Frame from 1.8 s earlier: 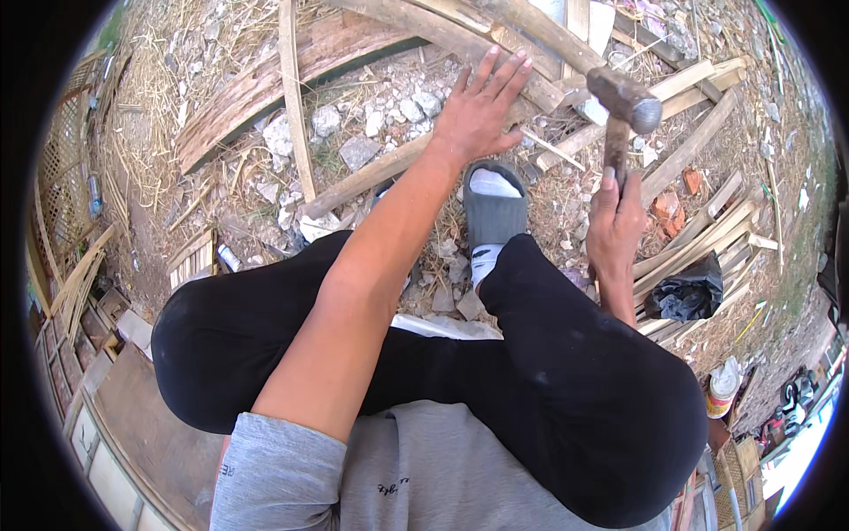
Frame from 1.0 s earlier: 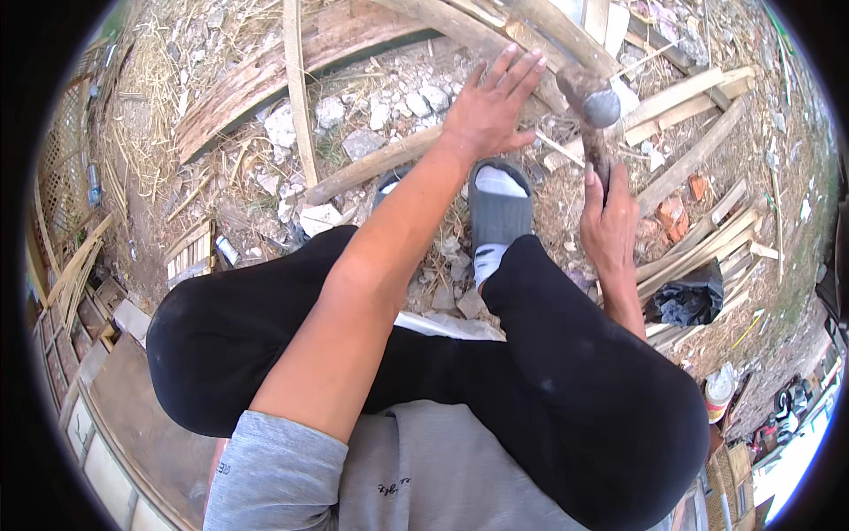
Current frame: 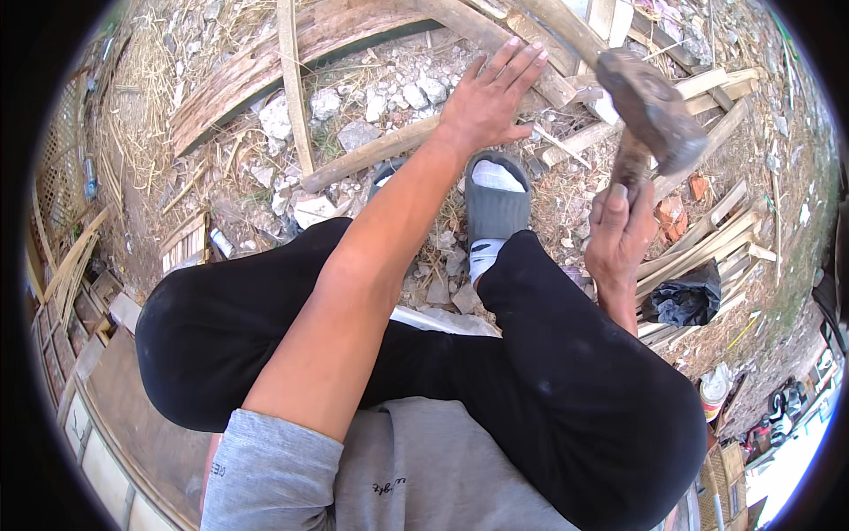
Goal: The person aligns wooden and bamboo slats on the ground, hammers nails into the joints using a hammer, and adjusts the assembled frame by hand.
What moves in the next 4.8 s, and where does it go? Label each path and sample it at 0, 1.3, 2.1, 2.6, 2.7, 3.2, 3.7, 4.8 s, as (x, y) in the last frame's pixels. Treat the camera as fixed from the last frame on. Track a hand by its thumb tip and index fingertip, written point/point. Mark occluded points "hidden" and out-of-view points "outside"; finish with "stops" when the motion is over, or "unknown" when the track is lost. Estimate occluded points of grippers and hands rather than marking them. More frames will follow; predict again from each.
hammer with wooden handle: (641, 137) (698, 185) (616, 231) hidden hidden hidden hidden hidden
bamboo slat frame with diagonal braces: (444, 20) (454, 19) outside outside outside outside outside hidden
left hand: (532, 127)/(544, 58) (536, 125)/(552, 58) (489, 87)/(534, 39) (471, 85)/(452, 16) (460, 93)/(435, 37) (454, 102)/(436, 77) outside (81, 210)/(61, 227)
right hand: (606, 186)/(611, 180) (649, 198)/(633, 191) (611, 274)/(604, 275) (589, 296)/(589, 293) (584, 295)/(585, 292) (553, 297)/(563, 291) (555, 283)/(574, 276) unknown

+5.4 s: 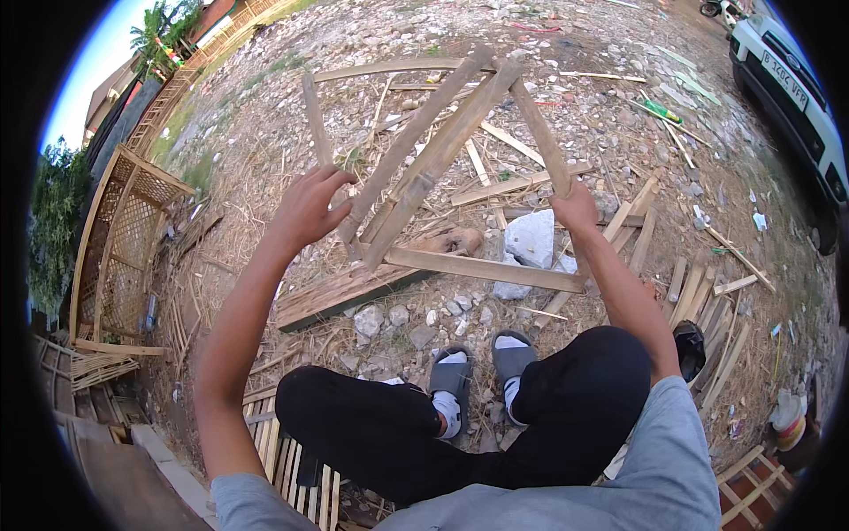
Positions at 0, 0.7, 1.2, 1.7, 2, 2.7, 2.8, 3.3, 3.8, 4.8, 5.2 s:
bamboo slat frame with diagonal braces: (431, 159) (459, 139) (501, 224) (479, 244) (476, 247) (476, 248) stops
small metal nail: hidden hidden hidden hidden (552, 295) (541, 300) (539, 302) (532, 300) stops
left hand: (352, 204)/(355, 181) (504, 184)/(479, 183) (441, 289)/(440, 273) (448, 328)/(448, 298) (492, 328)/(464, 301) (478, 330)/(455, 292) (477, 329)/(456, 290) (475, 324)/(427, 296) (479, 326)/(434, 301) (472, 325)/(449, 297) (470, 326)/(450, 298)
right hand: (552, 198)/(562, 186) (433, 243)/(432, 241) (477, 339)/(471, 325) (517, 337)/(525, 302) (514, 337)/(520, 299) (503, 342)/(512, 308) stops

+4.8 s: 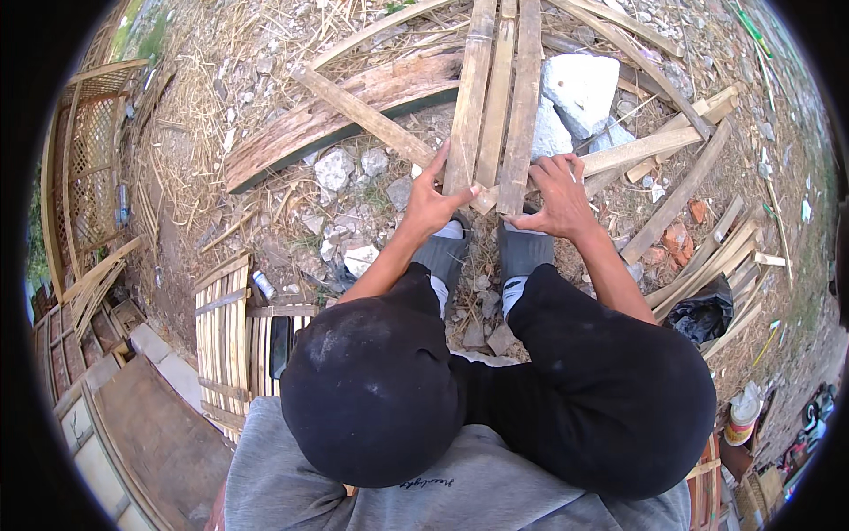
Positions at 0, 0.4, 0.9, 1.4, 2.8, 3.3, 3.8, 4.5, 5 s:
bamboo slat frame with diagonal braces: (500, 86) (499, 90) (501, 91) (504, 85) (557, 46) (555, 47) (554, 56) (534, 43) (532, 45)
small metal nail: (572, 170) (570, 172) (573, 172) (581, 165) (643, 115) (638, 115) (673, 101) hidden hidden
left hand: (479, 191)/(450, 143) (477, 191)/(451, 144) (479, 191)/(455, 146) (480, 187)/(455, 140) (564, 147)/(525, 115) (552, 120)/(551, 77) (570, 158)/(579, 120) (518, 153)/(500, 148) (536, 151)/(529, 120)
right hand: (513, 222)/(533, 175) (513, 222)/(531, 173) (517, 222)/(535, 173) (513, 179)/(538, 173) (600, 109)/(605, 123) (600, 113)/(605, 128) (623, 97)/(626, 95) (570, 141)/(595, 126) (577, 161)/(634, 147)

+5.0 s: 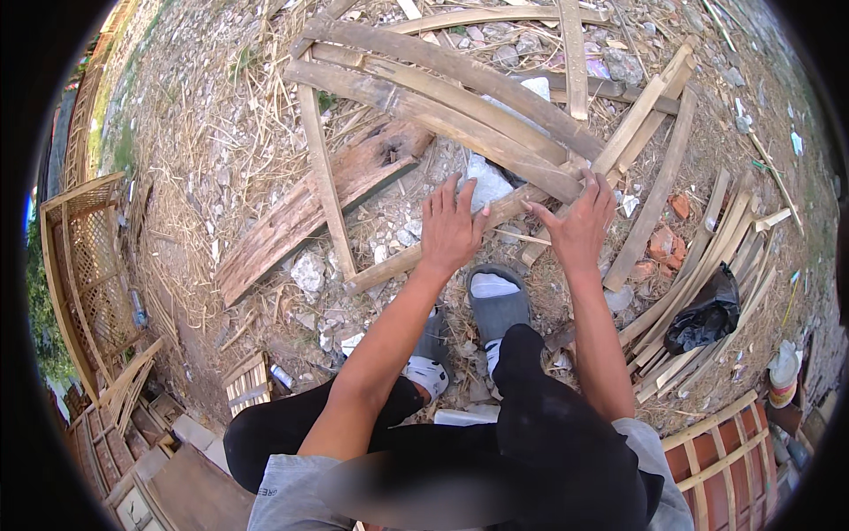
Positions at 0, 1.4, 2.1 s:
right hand: (530, 206)/(588, 170) (555, 182)/(551, 184) (562, 171)/(553, 173)

